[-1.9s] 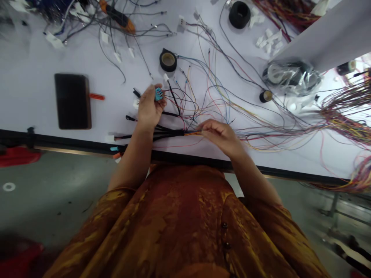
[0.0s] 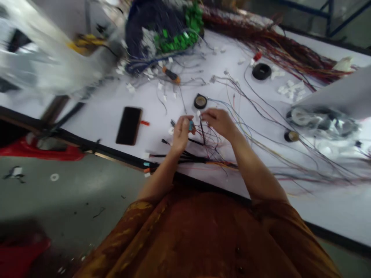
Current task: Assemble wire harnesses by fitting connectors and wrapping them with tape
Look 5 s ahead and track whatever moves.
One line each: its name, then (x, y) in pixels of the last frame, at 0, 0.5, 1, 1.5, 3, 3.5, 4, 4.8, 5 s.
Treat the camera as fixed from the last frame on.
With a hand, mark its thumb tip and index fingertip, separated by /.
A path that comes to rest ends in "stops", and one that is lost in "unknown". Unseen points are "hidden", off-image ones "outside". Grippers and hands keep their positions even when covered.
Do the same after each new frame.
light blue connector: (191, 125) (191, 123) (189, 126) (188, 128) (195, 134) (195, 134) (194, 132) (191, 133) (196, 134)
left hand: (190, 118)/(194, 120) (189, 119)/(195, 118) (188, 116)/(194, 123) (183, 115)/(190, 124) (193, 121)/(196, 131) (195, 121)/(197, 132) (193, 120)/(195, 131) (188, 116)/(194, 130) (194, 121)/(197, 133)
right hand: (202, 120)/(202, 124) (199, 118)/(203, 122) (194, 123)/(195, 127) (197, 132)/(198, 137) (198, 135)/(197, 138) (205, 130)/(204, 136) (201, 132)/(202, 137) (199, 136)/(199, 143) (199, 136)/(198, 142)

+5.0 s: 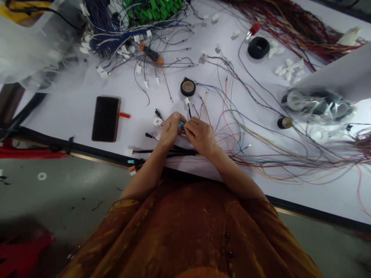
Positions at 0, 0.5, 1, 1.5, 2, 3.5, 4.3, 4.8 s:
light blue connector: (181, 125) (181, 124) (169, 121) (169, 116) hidden (161, 115) (164, 116) (165, 117)
left hand: (176, 110)/(183, 122) (176, 107)/(183, 121) (168, 107)/(172, 116) (163, 98)/(172, 108) (168, 101)/(168, 107) (154, 105)/(162, 108) (158, 105)/(163, 108) (160, 105)/(164, 109)
right hand: (185, 126)/(185, 133) (185, 126)/(185, 130) (184, 135)/(184, 138) (188, 134)/(186, 137) (191, 134)/(187, 133) (270, 160)/(266, 159) (344, 176)/(343, 167) (235, 153)/(230, 149)

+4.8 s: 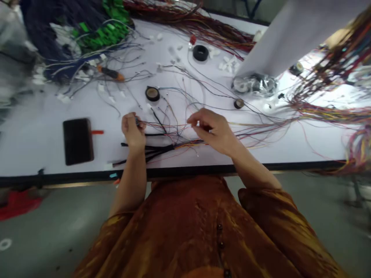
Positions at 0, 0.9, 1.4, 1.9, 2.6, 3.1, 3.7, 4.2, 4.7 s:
light blue connector: (137, 122) (137, 123) (139, 122) (143, 122) (136, 130) (135, 125) (128, 125) (131, 126) (134, 127)
left hand: (130, 112)/(134, 115) (119, 109)/(138, 118) (124, 110)/(141, 117) (132, 112)/(147, 117) (131, 115)/(140, 125) (124, 113)/(132, 120) (135, 120)/(134, 120) (154, 102)/(152, 101) (220, 68)/(225, 64)
right hand: (196, 128)/(190, 125) (146, 122)/(149, 126) (147, 121)/(150, 126) (147, 121)/(152, 125) (148, 132)/(153, 138) (159, 128)/(160, 135) (169, 164)/(169, 167) (229, 140)/(220, 140) (264, 117)/(260, 124)

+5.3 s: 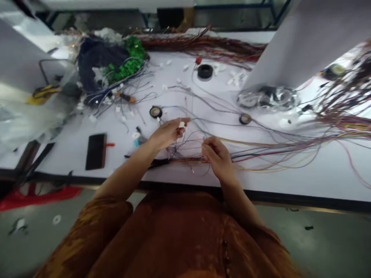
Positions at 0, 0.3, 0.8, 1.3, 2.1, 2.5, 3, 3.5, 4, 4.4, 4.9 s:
small white connector: (182, 125) (151, 166) (150, 168) (144, 168) (152, 174) (143, 168) (154, 154) (151, 157) (155, 157) (158, 156) hidden
left hand: (183, 119)/(190, 121) (151, 163)/(155, 158) (146, 165)/(146, 162) (140, 170)/(141, 164) (151, 175)/(151, 171) (143, 164)/(143, 162) (158, 152)/(161, 152) (152, 152)/(157, 150) (163, 158)/(168, 153) (162, 157)/(163, 156) (159, 154)/(163, 153)
right hand: (203, 144)/(204, 148) (160, 168)/(163, 171) (149, 175)/(154, 172) (157, 172)/(160, 176) (156, 176)/(160, 181) (178, 162)/(179, 166) (178, 156)/(176, 158) (166, 145)/(167, 143) (158, 140)/(163, 145) (168, 150)/(170, 154) (171, 146)/(170, 147)

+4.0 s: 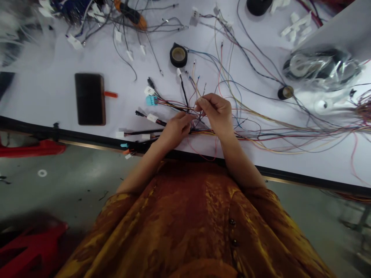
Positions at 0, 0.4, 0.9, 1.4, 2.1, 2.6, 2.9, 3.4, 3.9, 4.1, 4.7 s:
small white connector: (177, 120) (180, 120) hidden hidden hidden hidden hidden hidden hidden hidden (172, 108)
multicolored wire harness with black taped branches: (203, 131) (203, 131) (203, 131) (203, 130) (204, 129) (203, 129) (203, 129) (203, 124) (204, 130) stops
left hand: (187, 124)/(194, 118) (185, 122)/(186, 121) (183, 118)/(188, 118) (192, 116)/(190, 113) (191, 113)/(192, 112) (193, 114)/(191, 114) (192, 108)/(195, 109) (189, 110)/(193, 101) (190, 116)/(194, 116) (190, 117)/(195, 115) (171, 105)/(173, 100)
right hand: (199, 96)/(198, 106) (202, 114)/(202, 119) (211, 108)/(205, 110) (204, 130)/(203, 134) (196, 123)/(195, 126) (196, 115)/(194, 116) (196, 113)/(195, 112) (198, 90)/(201, 96) (209, 69)/(210, 77) (184, 75)/(187, 79) (188, 111)/(190, 116)

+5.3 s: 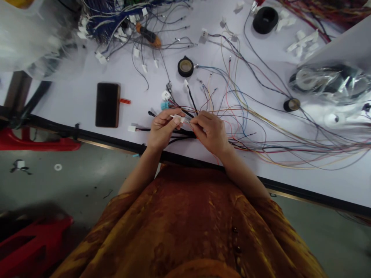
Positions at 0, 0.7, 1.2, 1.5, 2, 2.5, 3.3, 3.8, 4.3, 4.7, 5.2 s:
small white connector: (180, 119) (183, 121) (180, 118) (169, 110) (172, 112) (172, 114) (172, 113) (172, 112) (181, 115) (169, 112) (172, 113)
left hand: (180, 119)/(180, 113) (185, 123)/(185, 117) (180, 114)/(179, 112) (167, 107)/(169, 102) (171, 111)/(170, 106) (173, 110)/(171, 106) (172, 110)/(172, 102) (171, 109)/(172, 101) (183, 113)/(183, 109) (169, 109)/(169, 103) (168, 109)/(173, 107)
right hand: (192, 122)/(192, 129) (188, 124)/(189, 130) (200, 125)/(196, 127) (268, 131)/(261, 134) (244, 133)/(241, 128) (249, 135)/(251, 133) (266, 131)/(259, 137) (360, 155)/(321, 164) (224, 81)/(225, 67) (172, 100)/(175, 104) (186, 115)/(188, 119)

